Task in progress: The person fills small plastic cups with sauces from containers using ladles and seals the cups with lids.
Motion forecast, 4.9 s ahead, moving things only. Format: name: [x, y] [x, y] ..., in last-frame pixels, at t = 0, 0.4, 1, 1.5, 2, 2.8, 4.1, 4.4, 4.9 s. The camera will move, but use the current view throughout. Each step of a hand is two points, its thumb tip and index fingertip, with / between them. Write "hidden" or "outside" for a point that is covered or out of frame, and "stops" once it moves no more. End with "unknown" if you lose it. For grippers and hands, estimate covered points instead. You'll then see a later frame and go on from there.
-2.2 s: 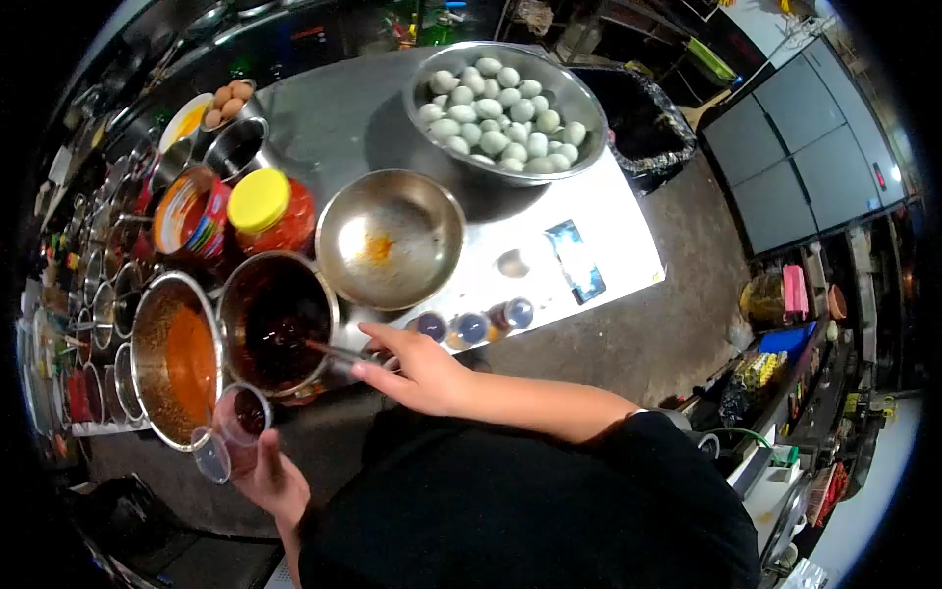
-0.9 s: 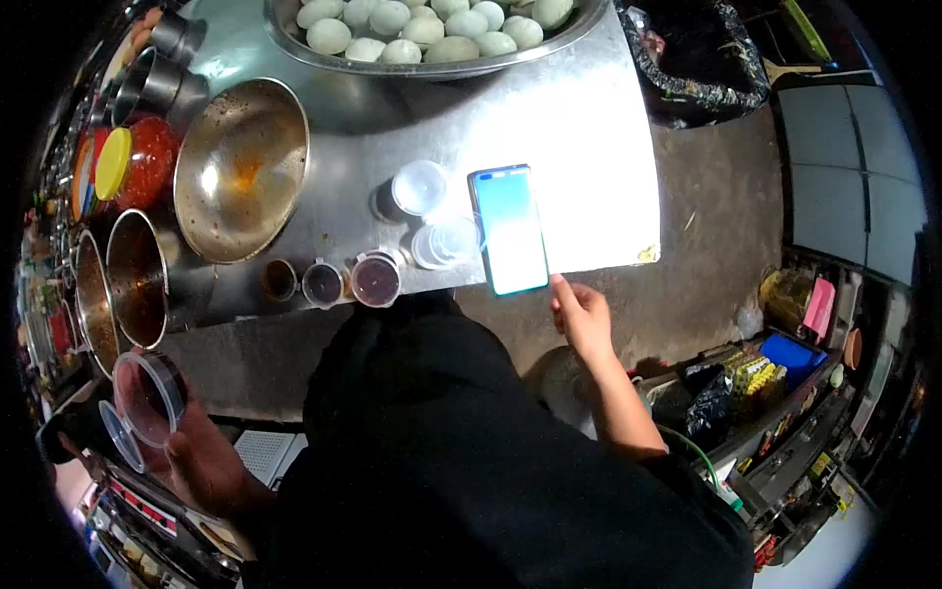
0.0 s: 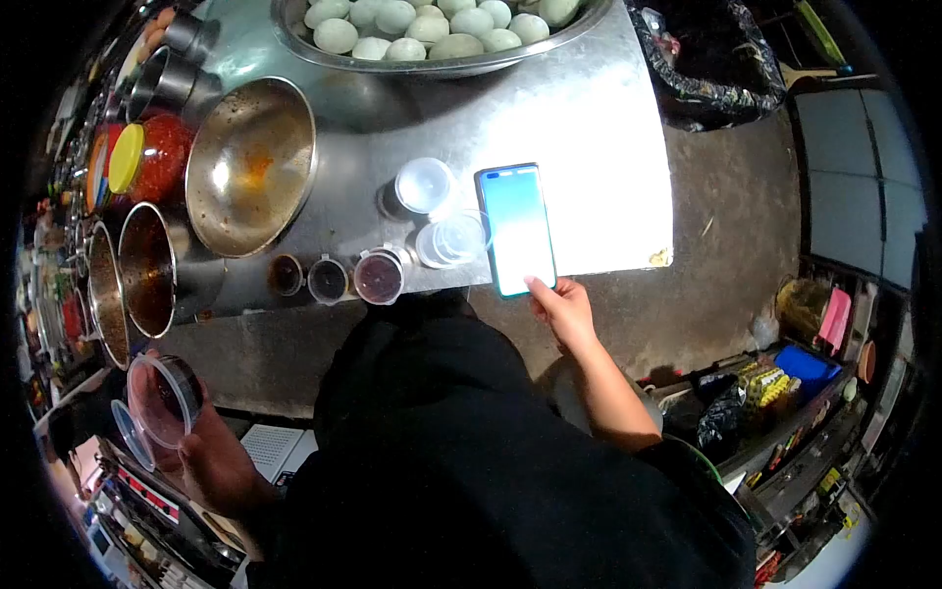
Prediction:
clear plastic sauce cup with hinged lid: [162, 402] [166, 399] [167, 407] [173, 404] [179, 401] [160, 399] [140, 489] [109, 463] [71, 377]
shiny steel ladle: hidden hidden hidden hidden hidden hidden hidden [69, 247] [76, 228]
right hand: [526, 279]/[535, 301] [534, 274]/[534, 298] [550, 289]/[548, 300] [532, 282]/[539, 256] [540, 268]/[545, 252] [545, 263]/[542, 253] [74, 327]/[72, 313] [64, 251]/[72, 244] [71, 223]/[78, 224]

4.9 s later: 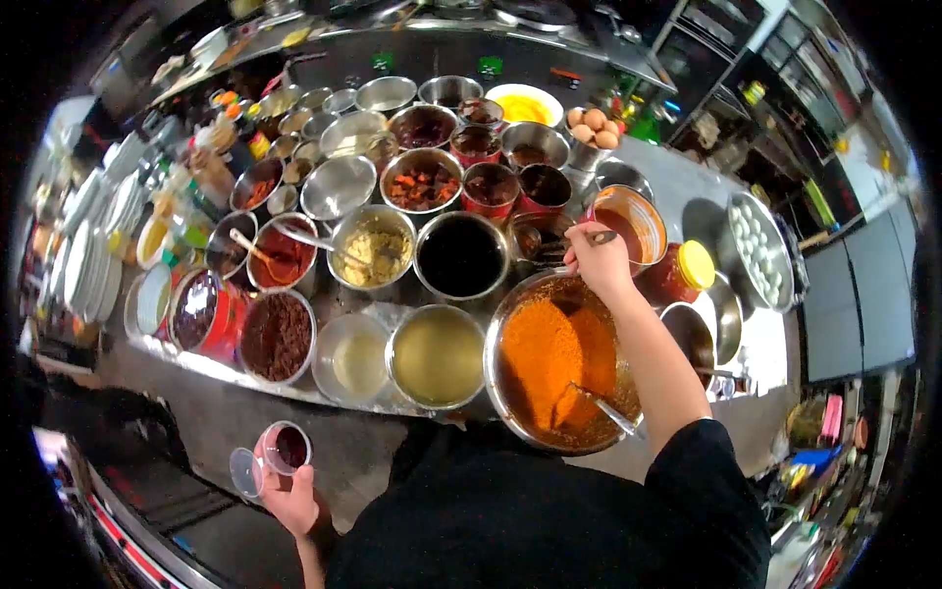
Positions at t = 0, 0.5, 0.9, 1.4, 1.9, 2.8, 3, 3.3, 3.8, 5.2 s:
clear plastic sauce cup with hinged lid: [286, 448] [362, 343] [474, 286] [479, 276] [469, 283] [374, 318] [381, 312] [403, 295] [402, 287] [352, 347]
shiny steel ladle: [567, 243] [589, 249] [600, 259] [563, 304] [592, 271] [496, 274] [504, 271] [499, 291] [499, 298] [478, 387]
left hand: [300, 465]/[268, 432] [376, 371]/[358, 319] [486, 308]/[477, 265] [496, 297]/[481, 254] [484, 306]/[468, 262] [384, 341]/[367, 295] [390, 335]/[377, 290] [415, 316]/[401, 274] [413, 310]/[400, 265] [358, 373]/[351, 324]
right hand: [572, 231]/[567, 240] [603, 236]/[595, 242] [626, 251]/[612, 258] [582, 322]/[576, 315] [609, 276]/[600, 272] [491, 279]/[489, 275] [514, 263]/[509, 266] [514, 287]/[504, 290] [522, 310]/[507, 304] [481, 407]/[475, 403]

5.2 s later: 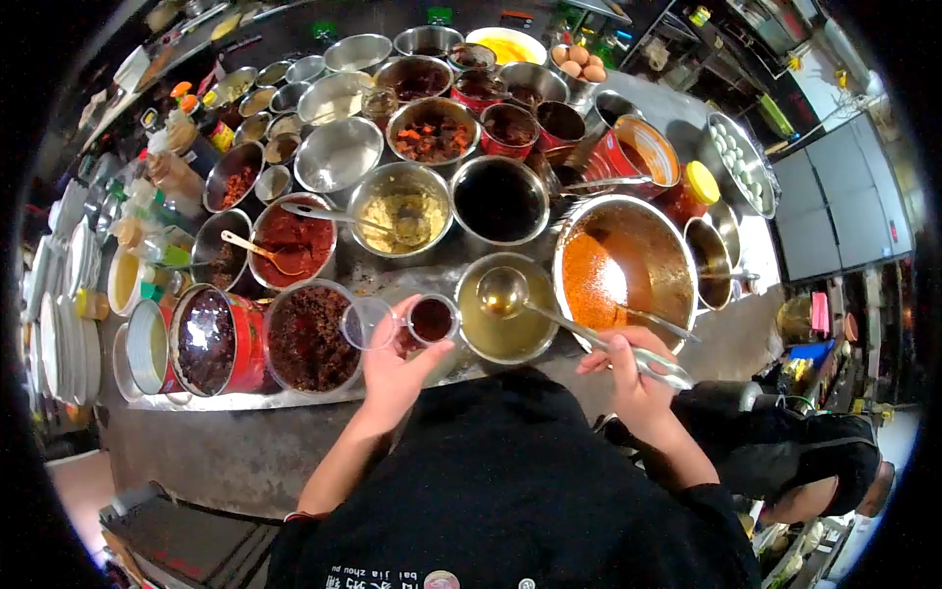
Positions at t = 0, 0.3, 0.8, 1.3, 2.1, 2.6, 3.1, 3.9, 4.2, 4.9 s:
clear plastic sauce cup with hinged lid: [430, 321] [445, 323] [435, 316] [564, 374] [744, 378] [744, 391] [742, 395] [731, 398] [733, 392] [733, 387]
shiny steel ladle: [571, 325] [550, 337] [567, 347] [558, 347] [558, 347] [558, 347] [558, 347] [558, 347] hidden hidden
left hand: [448, 347]/[419, 296] [462, 345]/[432, 297] [457, 343]/[425, 290] [573, 409]/[572, 344] [748, 382]/[745, 357] [751, 391]/[746, 375] [754, 397]/[751, 383] [749, 374]/[735, 388] [752, 363]/[735, 381] [750, 360]/[736, 374]
right hand: [615, 339]/[601, 338] [585, 382]/[580, 371] [584, 379]/[587, 368] [657, 314]/[618, 274] [754, 386]/[762, 364] [762, 389]/[758, 376] [763, 386]/[749, 383] [759, 380]/[734, 395] [746, 395]/[726, 399] [754, 373]/[737, 395]

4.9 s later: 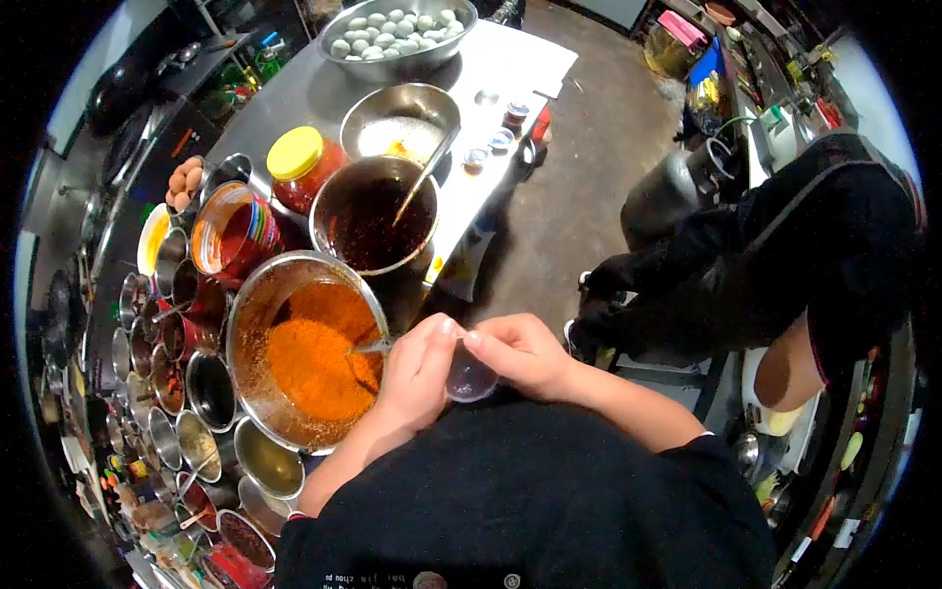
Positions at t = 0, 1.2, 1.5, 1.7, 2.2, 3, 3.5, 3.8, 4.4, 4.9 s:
clear plastic sauce cup with hinged lid: [469, 370] [497, 133] stops
clear plastic sauce cup with hinged lid: hidden hidden hidden [510, 87] [477, 34] [399, 220] [329, 326] [305, 428] [305, 436] [328, 330]
chili-oil-stained metal ladle: [421, 180] [421, 180] [421, 180] [421, 180] [421, 180] [421, 180] [408, 190] [386, 230] [406, 241] [409, 200]
left hand: [448, 323]/[460, 347] [420, 159]/[419, 163] [410, 165]/[412, 164] [403, 161]/[405, 165] [401, 154]/[399, 161] [344, 206]/[372, 201] [294, 367]/[304, 294] [297, 471]/[280, 404] [325, 465]/[293, 406] [353, 344]/[306, 313]
right hand: [466, 338]/[486, 372] [498, 143]/[493, 111] [518, 68]/[515, 58] [521, 82]/[511, 77] [507, 51]/[500, 51] [445, 75]/[441, 61] [417, 163]/[414, 162] [388, 225]/[384, 219] [436, 233]/[423, 230] [439, 147]/[431, 166]

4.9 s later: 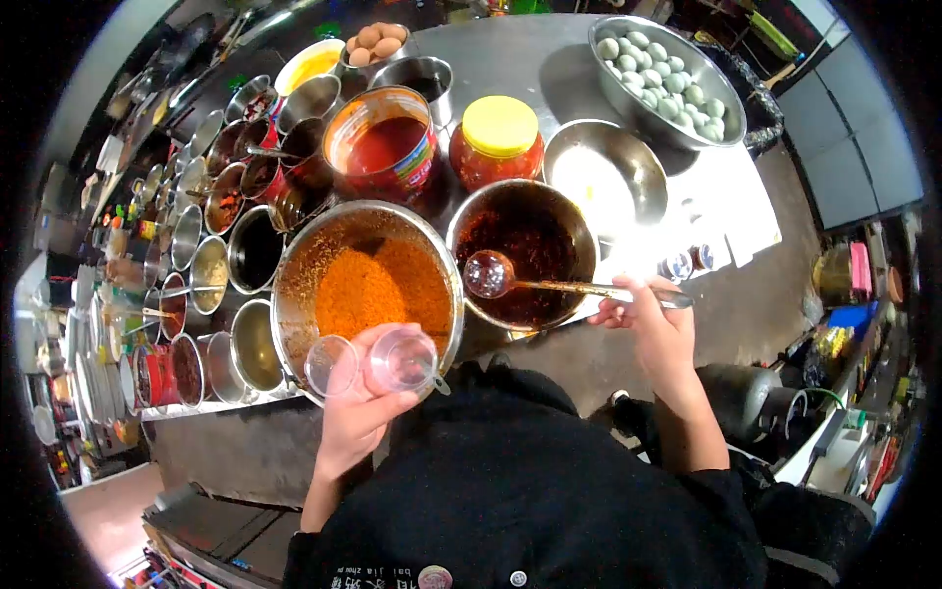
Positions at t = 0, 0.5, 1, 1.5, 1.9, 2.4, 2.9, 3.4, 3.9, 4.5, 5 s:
clear plastic sauce cup with hinged lid: [402, 362] [476, 260] [464, 255] [457, 262] [420, 312] [235, 416] [181, 427] [193, 419] [209, 391] [207, 370] [199, 369]
chili-oil-stained metal ladle: [567, 287] [592, 262] [569, 311] [576, 277] [592, 260] [559, 304] stops
shiny steel ladle: hidden hidden hidden hidden hidden [209, 386] [209, 399] [168, 406] [156, 407] [134, 420] [166, 404]
left hand: [415, 399]/[394, 322] [493, 291]/[458, 237] [486, 292]/[438, 240] [474, 294]/[434, 234] [437, 356]/[408, 276] [244, 449]/[229, 391] [189, 452]/[175, 409] [201, 442]/[187, 402] [215, 410]/[206, 376] [212, 390]/[203, 355] [206, 386]/[195, 355]
right hand: [635, 278]/[612, 283] [715, 339]/[693, 311] [645, 447]/[641, 416] [717, 355]/[689, 320] [680, 293]/[662, 280] [543, 364]/[573, 341] [272, 393]/[281, 384] [237, 407]/[237, 402] [227, 415]/[229, 410] [216, 468]/[200, 460] [240, 417]/[239, 411]

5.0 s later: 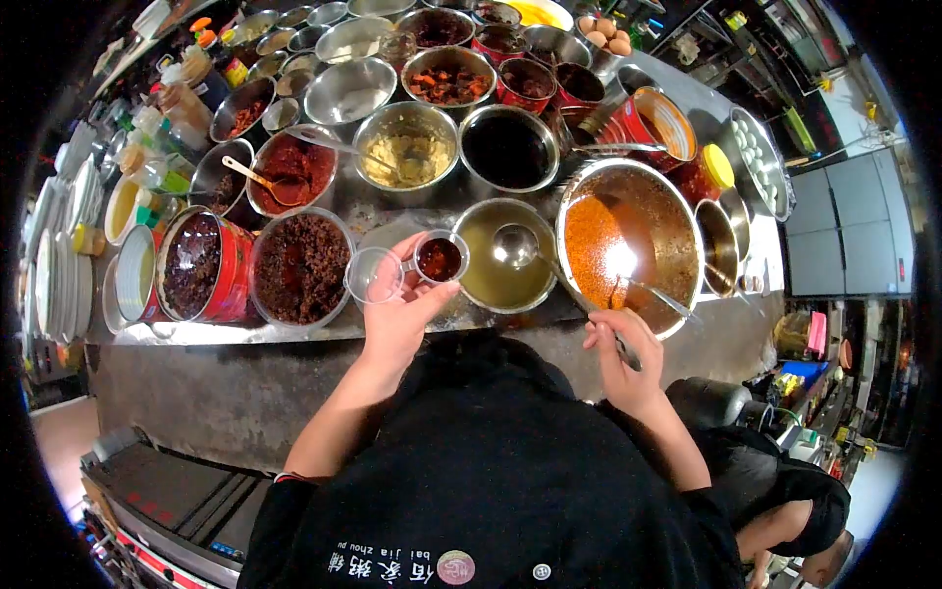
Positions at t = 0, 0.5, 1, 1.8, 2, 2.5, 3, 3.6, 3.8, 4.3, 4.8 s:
clear plastic sauce cup with hinged lid: [439, 259] [451, 267] [463, 242] [472, 208] [479, 192] [499, 184] [500, 192] [512, 184] [515, 183] [532, 167] [530, 179]
shiny steel ladle: [571, 290] [579, 285] [596, 207] [585, 140] [588, 136] [663, 131] [638, 115] [642, 114] [656, 107] [723, 116] [722, 167]
left hand: [456, 286]/[428, 235] [466, 294]/[440, 243] [479, 269]/[452, 215] [485, 233]/[462, 187] [493, 214]/[465, 176] [513, 212]/[486, 163] [516, 217]/[487, 171] [526, 209]/[497, 165] [528, 207]/[501, 163] [547, 192]/[520, 149] [546, 207]/[516, 156]
right hand: [605, 325]/[597, 318] [623, 338]/[621, 326] [641, 267]/[638, 257] [615, 181]/[608, 176] [637, 235]/[631, 221] [673, 178]/[671, 172] [622, 106]/[626, 124] [624, 96]/[629, 119] [643, 98]/[642, 120] [728, 142]/[717, 147] [679, 282]/[693, 267]

